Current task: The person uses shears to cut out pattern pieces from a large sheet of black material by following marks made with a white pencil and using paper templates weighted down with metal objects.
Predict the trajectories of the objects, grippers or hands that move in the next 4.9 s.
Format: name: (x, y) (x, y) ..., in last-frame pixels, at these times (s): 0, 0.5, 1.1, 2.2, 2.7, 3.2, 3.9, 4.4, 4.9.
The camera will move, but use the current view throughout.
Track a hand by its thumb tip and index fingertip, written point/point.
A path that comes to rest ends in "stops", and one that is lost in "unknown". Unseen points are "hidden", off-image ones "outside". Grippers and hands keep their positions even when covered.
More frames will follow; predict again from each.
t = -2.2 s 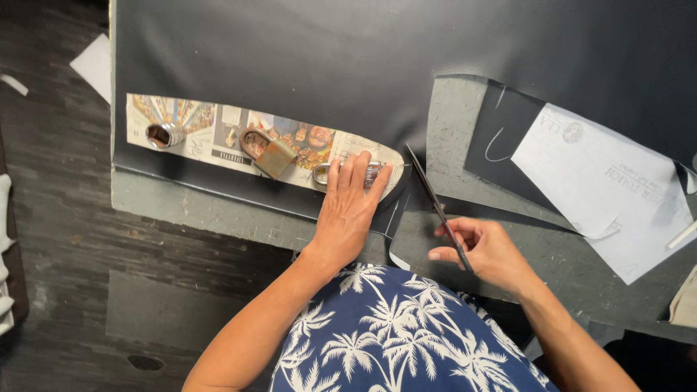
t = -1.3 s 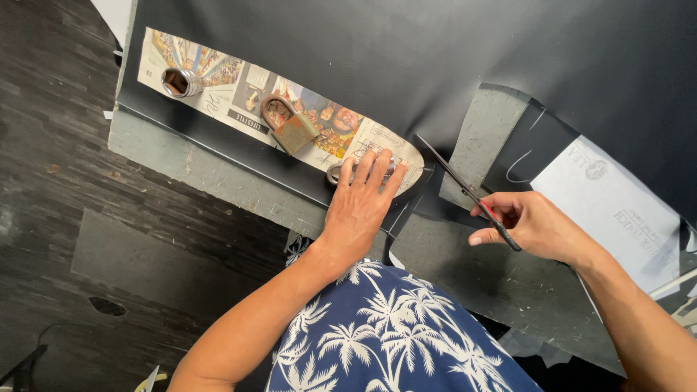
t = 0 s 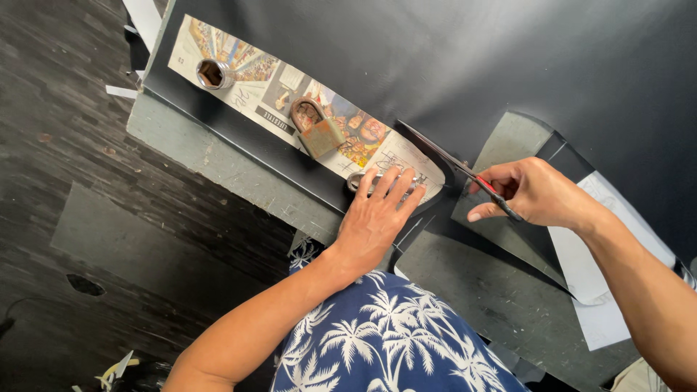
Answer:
red and black handled shears: (466, 173) (447, 152) (412, 129) (382, 102) (340, 75) (312, 60) (299, 42) (464, 249) (445, 254)
left hand: (394, 217)/(420, 184) (396, 216)/(420, 184) (391, 210)/(415, 178) (282, 101)/(221, 42) (276, 99)/(216, 46) (276, 100)/(215, 53) (281, 101)/(217, 45) (367, 169)/(366, 129) (408, 206)/(430, 181)
right hand: (465, 219)/(476, 197) (445, 200)/(457, 174) (411, 173)/(420, 145) (376, 142)/(386, 122) (342, 120)/(352, 94) (314, 104)/(323, 79) (309, 97)/(323, 69) (452, 287)/(456, 272) (433, 295)/(435, 277)

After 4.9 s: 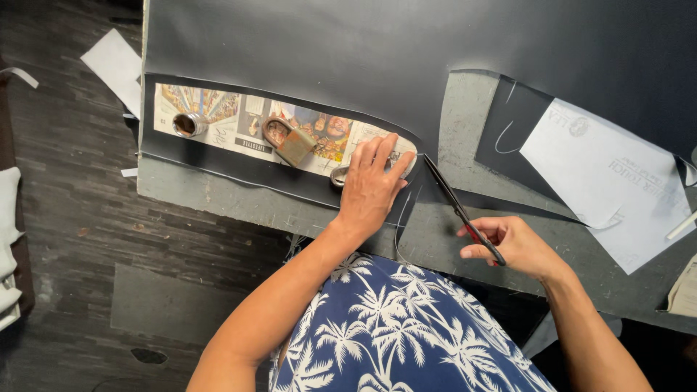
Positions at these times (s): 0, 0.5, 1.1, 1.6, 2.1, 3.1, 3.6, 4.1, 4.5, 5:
red and black handled shears: (462, 213) (450, 217) (422, 226) (368, 233) (448, 239) (519, 241) stops
chrome socket: (190, 124) (190, 124) (190, 124) (190, 124) (190, 124) (400, 242) (436, 244) (420, 259) (426, 264) (428, 286)
rusty brass padlock: (289, 142) (289, 142) (289, 142) (289, 142) (289, 142) (289, 142) (289, 142) (344, 124) (516, 170) (505, 189)
silver long-shackle padlock: (346, 175) (346, 175) (346, 175) (346, 175) (346, 175) (452, 240) (532, 298) outside stops
newspaper pattern template: (283, 133) (283, 133) (283, 133) (283, 133) (283, 133) (283, 133) (283, 133) (283, 133) (283, 133) (321, 155)
left hand: (403, 183)/(411, 152) (400, 184)/(410, 152) (398, 186)/(410, 157) (380, 198)/(401, 168) (316, 168)/(329, 127) (400, 253)/(405, 234) (378, 180)/(375, 152) (354, 163)/(379, 129) (492, 182)/(522, 154) (328, 160)/(312, 131)
right hand: (462, 257)/(461, 238) (447, 259)/(448, 244) (406, 260)/(409, 249) (343, 243)/(342, 241) (409, 248)/(435, 247) (424, 219)/(438, 190) (452, 242)/(461, 217) (435, 257)/(414, 244) (435, 264)/(423, 245) (446, 235)/(450, 203)

